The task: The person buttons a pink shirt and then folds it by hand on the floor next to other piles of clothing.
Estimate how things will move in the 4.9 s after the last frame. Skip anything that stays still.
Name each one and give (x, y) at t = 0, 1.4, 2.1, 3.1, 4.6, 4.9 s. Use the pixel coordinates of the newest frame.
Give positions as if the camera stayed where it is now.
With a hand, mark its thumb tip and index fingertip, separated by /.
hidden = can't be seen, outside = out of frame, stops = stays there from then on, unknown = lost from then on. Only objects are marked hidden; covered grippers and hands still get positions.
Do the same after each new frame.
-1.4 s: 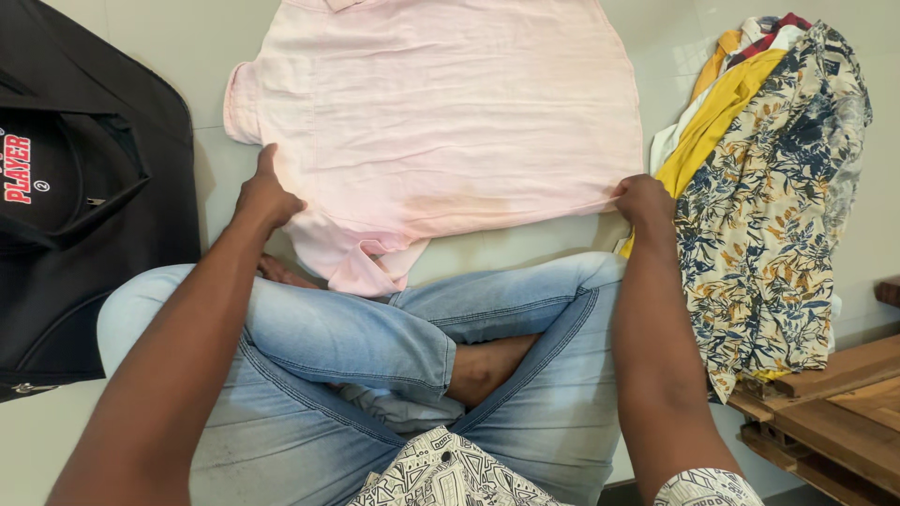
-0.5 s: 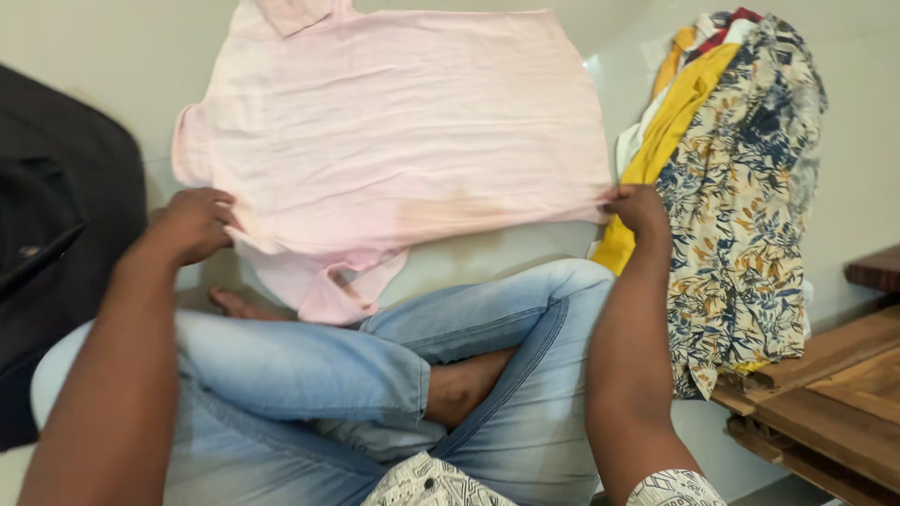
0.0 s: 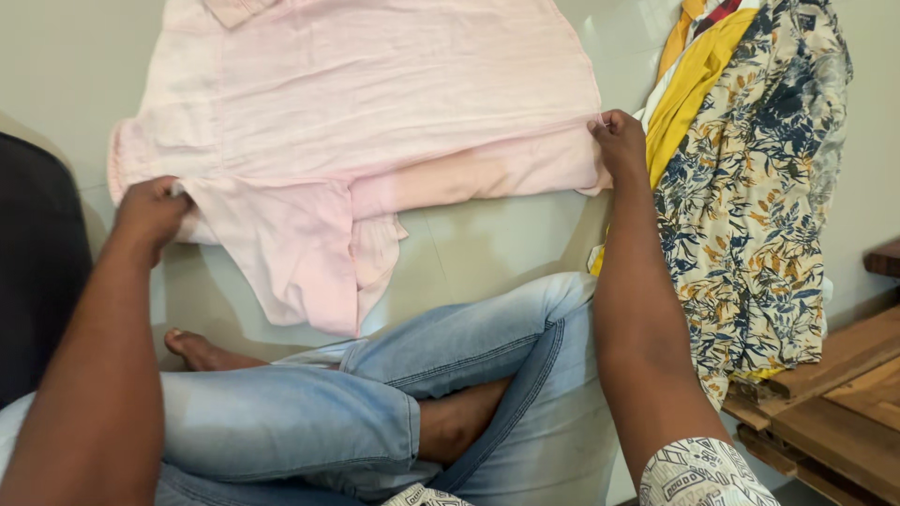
pink shirt: (363, 112) (371, 109) (358, 117) (363, 105) (362, 121) (359, 90)
left hand: (194, 195)/(198, 190) (204, 210)/(197, 203) (192, 209)/(193, 188) (193, 197)/(196, 196) (201, 184)/(201, 182) (198, 192)/(187, 198)
right hand: (590, 126)/(595, 127) (644, 161)/(646, 163) (584, 143)/(591, 132) (587, 164)/(595, 161) (421, 203)/(391, 196) (616, 119)/(607, 123)

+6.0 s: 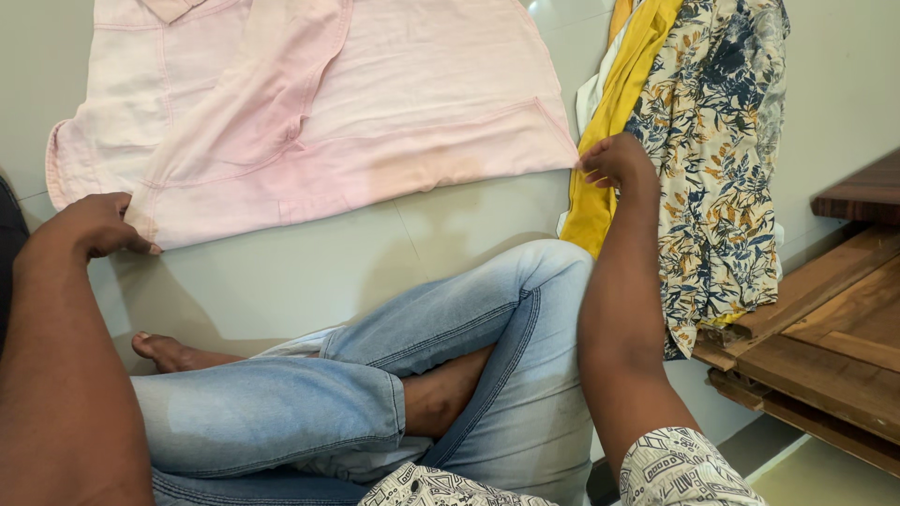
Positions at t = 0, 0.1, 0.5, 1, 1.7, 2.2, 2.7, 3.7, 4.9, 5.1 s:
pink shirt: (321, 87) (319, 89) (318, 92) (325, 94) (308, 95) (321, 94) (301, 96) (301, 96) (310, 93) (310, 92)
left hand: (152, 254)/(130, 205) (150, 253)/(131, 210) (145, 255)/(134, 214) (136, 252)/(129, 215) (128, 238)/(117, 240) (140, 198)/(128, 204) (148, 214)/(114, 203) (124, 237)/(105, 240) (286, 190)/(252, 138) (282, 187)/(247, 132)
right hand: (582, 165)/(586, 162) (576, 168)/(582, 163) (567, 178)/(573, 169) (582, 178)/(585, 172) (542, 157)/(558, 148) (514, 125)/(523, 112) (517, 141)/(529, 118) (540, 151)/(547, 151) (389, 191)/(381, 142) (488, 137)/(493, 91)

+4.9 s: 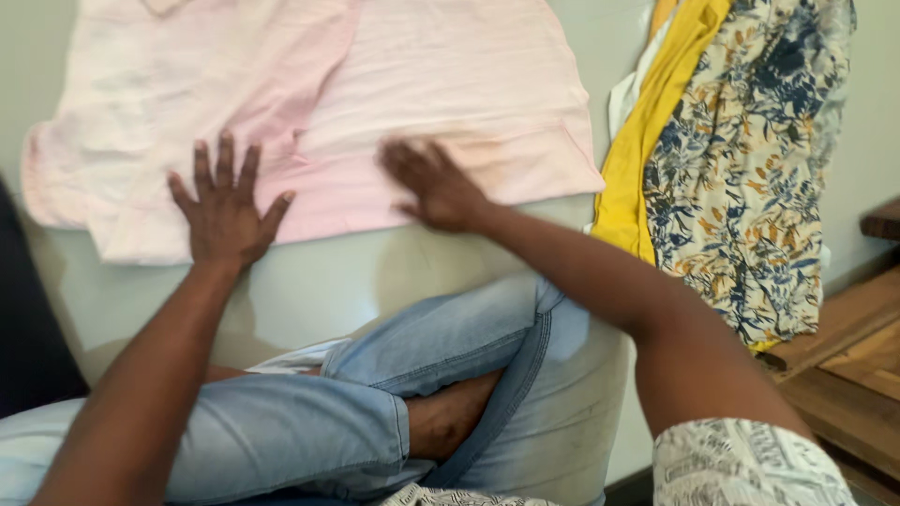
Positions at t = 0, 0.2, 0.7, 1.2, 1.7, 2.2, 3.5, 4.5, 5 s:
left hand: (294, 198)/(259, 143) (290, 195)/(253, 137) (294, 184)/(252, 130) (293, 170)/(245, 118) (149, 182)/(121, 174) (157, 237)/(122, 250) (245, 192)/(195, 144) stops
right hand: (402, 200)/(394, 147) (509, 143)/(516, 93) (539, 123)/(548, 78) (531, 98)/(541, 56) (501, 124)/(513, 115) (482, 157)/(498, 145) (587, 160)/(602, 150) (586, 130)/(591, 111) (576, 134)/(576, 108)

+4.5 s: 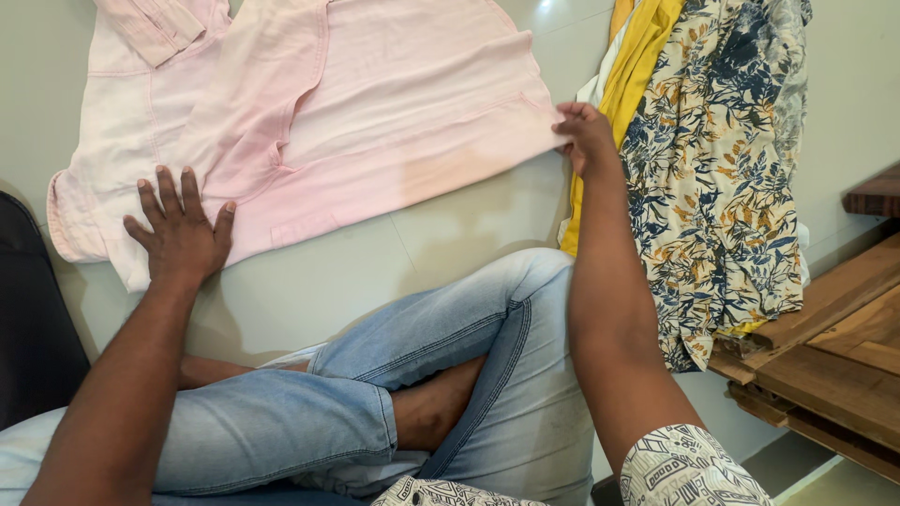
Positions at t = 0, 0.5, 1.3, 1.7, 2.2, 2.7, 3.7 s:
pink shirt: (312, 119) (313, 120) (310, 112) (318, 120) (323, 130) (313, 133) (294, 127)
left hand: (231, 207)/(185, 169) (231, 207)/(185, 170) (269, 225)/(220, 178) (274, 217)/(226, 177) outside (343, 7)/outside (196, 237)/(177, 188)
right hand: (557, 126)/(561, 108) (547, 130)/(545, 106) (480, 150)/(501, 120) (446, 180)/(467, 155) (378, 178)/(387, 154) (401, 114)/(413, 95) (465, 131)/(457, 122)

